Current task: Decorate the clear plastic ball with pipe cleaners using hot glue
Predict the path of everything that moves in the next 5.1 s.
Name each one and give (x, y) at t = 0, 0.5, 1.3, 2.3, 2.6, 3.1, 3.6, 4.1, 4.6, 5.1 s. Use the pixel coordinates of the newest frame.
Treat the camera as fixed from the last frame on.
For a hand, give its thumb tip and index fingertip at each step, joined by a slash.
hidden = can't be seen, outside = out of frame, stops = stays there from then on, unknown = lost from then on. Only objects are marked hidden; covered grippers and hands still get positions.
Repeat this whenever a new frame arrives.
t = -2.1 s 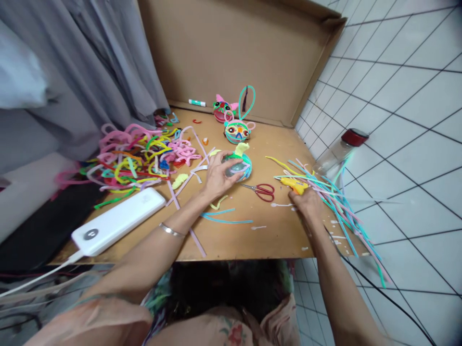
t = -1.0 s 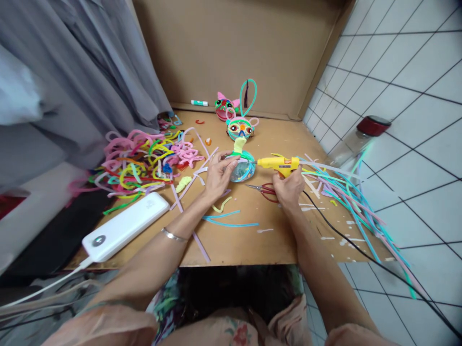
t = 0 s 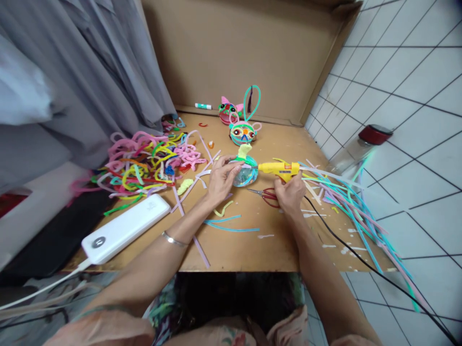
yellow hot glue gun: (282, 170) (282, 171) (283, 171) (285, 179) (289, 183) stops
left hand: (241, 167)/(244, 164) (240, 166)/(245, 164) (241, 166)/(245, 164) (246, 173)/(247, 165) (245, 173)/(246, 164) (245, 173)/(244, 166) (247, 175)/(245, 168) (250, 177)/(248, 170) stops
right hand: (279, 179)/(289, 172) (280, 180)/(290, 173) (281, 180)/(291, 173) (287, 183)/(296, 180) (260, 177)/(263, 158) (246, 182)/(252, 162) (250, 175)/(252, 162) (252, 174)/(254, 163) stops

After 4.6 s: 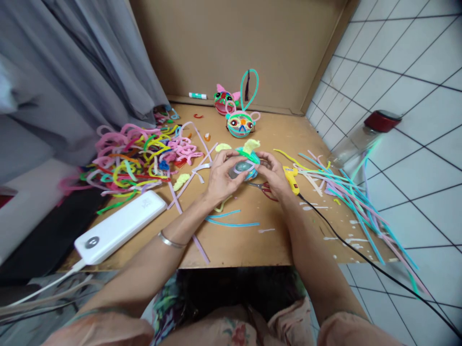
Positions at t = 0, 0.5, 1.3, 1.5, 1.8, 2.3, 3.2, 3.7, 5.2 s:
left hand: (250, 171)/(247, 160) (252, 173)/(246, 161) (252, 174)/(248, 162) (246, 170)/(248, 163) (244, 168)/(246, 160) (247, 170)/(237, 161) (244, 172)/(238, 155) (244, 172)/(234, 152) (241, 170)/(238, 157)

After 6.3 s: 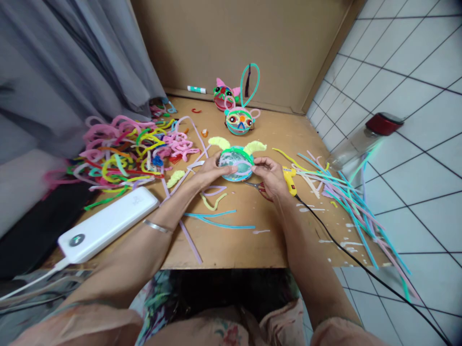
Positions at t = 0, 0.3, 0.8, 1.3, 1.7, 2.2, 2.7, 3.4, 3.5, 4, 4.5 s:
yellow hot glue gun: (289, 178) (289, 178) (289, 178) (289, 178) (289, 178) (281, 171) (284, 162) (291, 171) (289, 171) (295, 172) (304, 167)
right hand: (250, 168)/(255, 163) (251, 168)/(256, 163) (251, 169)/(255, 163) (251, 169)/(255, 163) (260, 162)/(256, 162) (282, 179)/(288, 171) (289, 175)/(287, 164) (296, 182)/(295, 171) (291, 181)/(284, 171) (300, 183)/(302, 175) (308, 184)/(312, 172)

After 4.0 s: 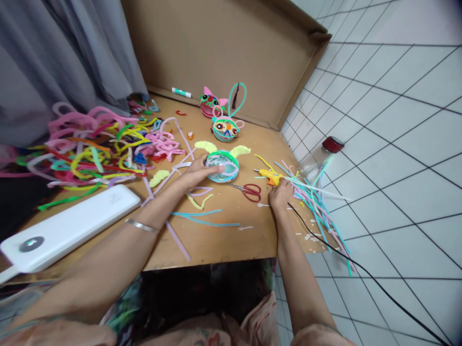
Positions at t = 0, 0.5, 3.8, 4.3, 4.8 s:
right hand: (276, 187)/(278, 180) (282, 187)/(285, 177) (234, 165)/(241, 162) (232, 166)/(241, 163) (245, 160)/(242, 161)

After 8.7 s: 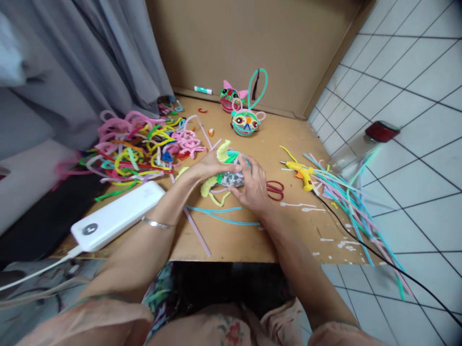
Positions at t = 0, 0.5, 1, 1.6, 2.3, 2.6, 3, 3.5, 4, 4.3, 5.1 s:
clear plastic ball decorated with pipe cleaners: (232, 170) (227, 156) (229, 153) (230, 155) (238, 161) stops
yellow hot glue gun: (303, 173) (303, 173) (298, 167) (315, 155) (280, 160) stops
left hand: (241, 172)/(239, 158) (230, 146)/(224, 145) (226, 140)/(225, 143) (225, 140)/(229, 142) (236, 144)/(238, 148) (237, 146)/(239, 150) stops
right hand: (229, 184)/(238, 155) (269, 168)/(276, 152) (293, 171)/(311, 172) (306, 162)/(317, 163) (276, 166)/(284, 164) stops

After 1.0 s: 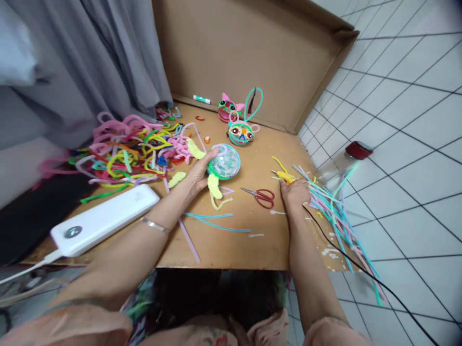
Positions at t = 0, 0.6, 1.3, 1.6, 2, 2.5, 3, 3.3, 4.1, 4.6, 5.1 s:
clear plastic ball decorated with pipe cleaners: (224, 161) (225, 163) (232, 169) stops
yellow hot glue gun: (287, 178) (303, 168) (271, 170) (271, 169) (269, 169) (267, 169) (268, 168) (268, 168) (269, 168) (268, 168) (272, 168)
left hand: (222, 149)/(221, 152) (221, 149)/(224, 151) (231, 153)/(233, 157) (233, 155)/(234, 159) (233, 158)/(236, 160) (233, 156)/(236, 161) (232, 156)/(237, 160) (233, 155)/(237, 160) (234, 156)/(236, 159) (235, 156)/(236, 160) (232, 153)/(237, 159)
right hand: (283, 181)/(299, 183) (294, 174)/(304, 175) (267, 175)/(275, 174) (266, 175)/(275, 174) (265, 176)/(275, 171) (265, 176)/(273, 171) (266, 176)/(274, 172) (267, 176)/(274, 172) (268, 177)/(274, 173) (267, 177)/(273, 173) (269, 176)/(275, 178)

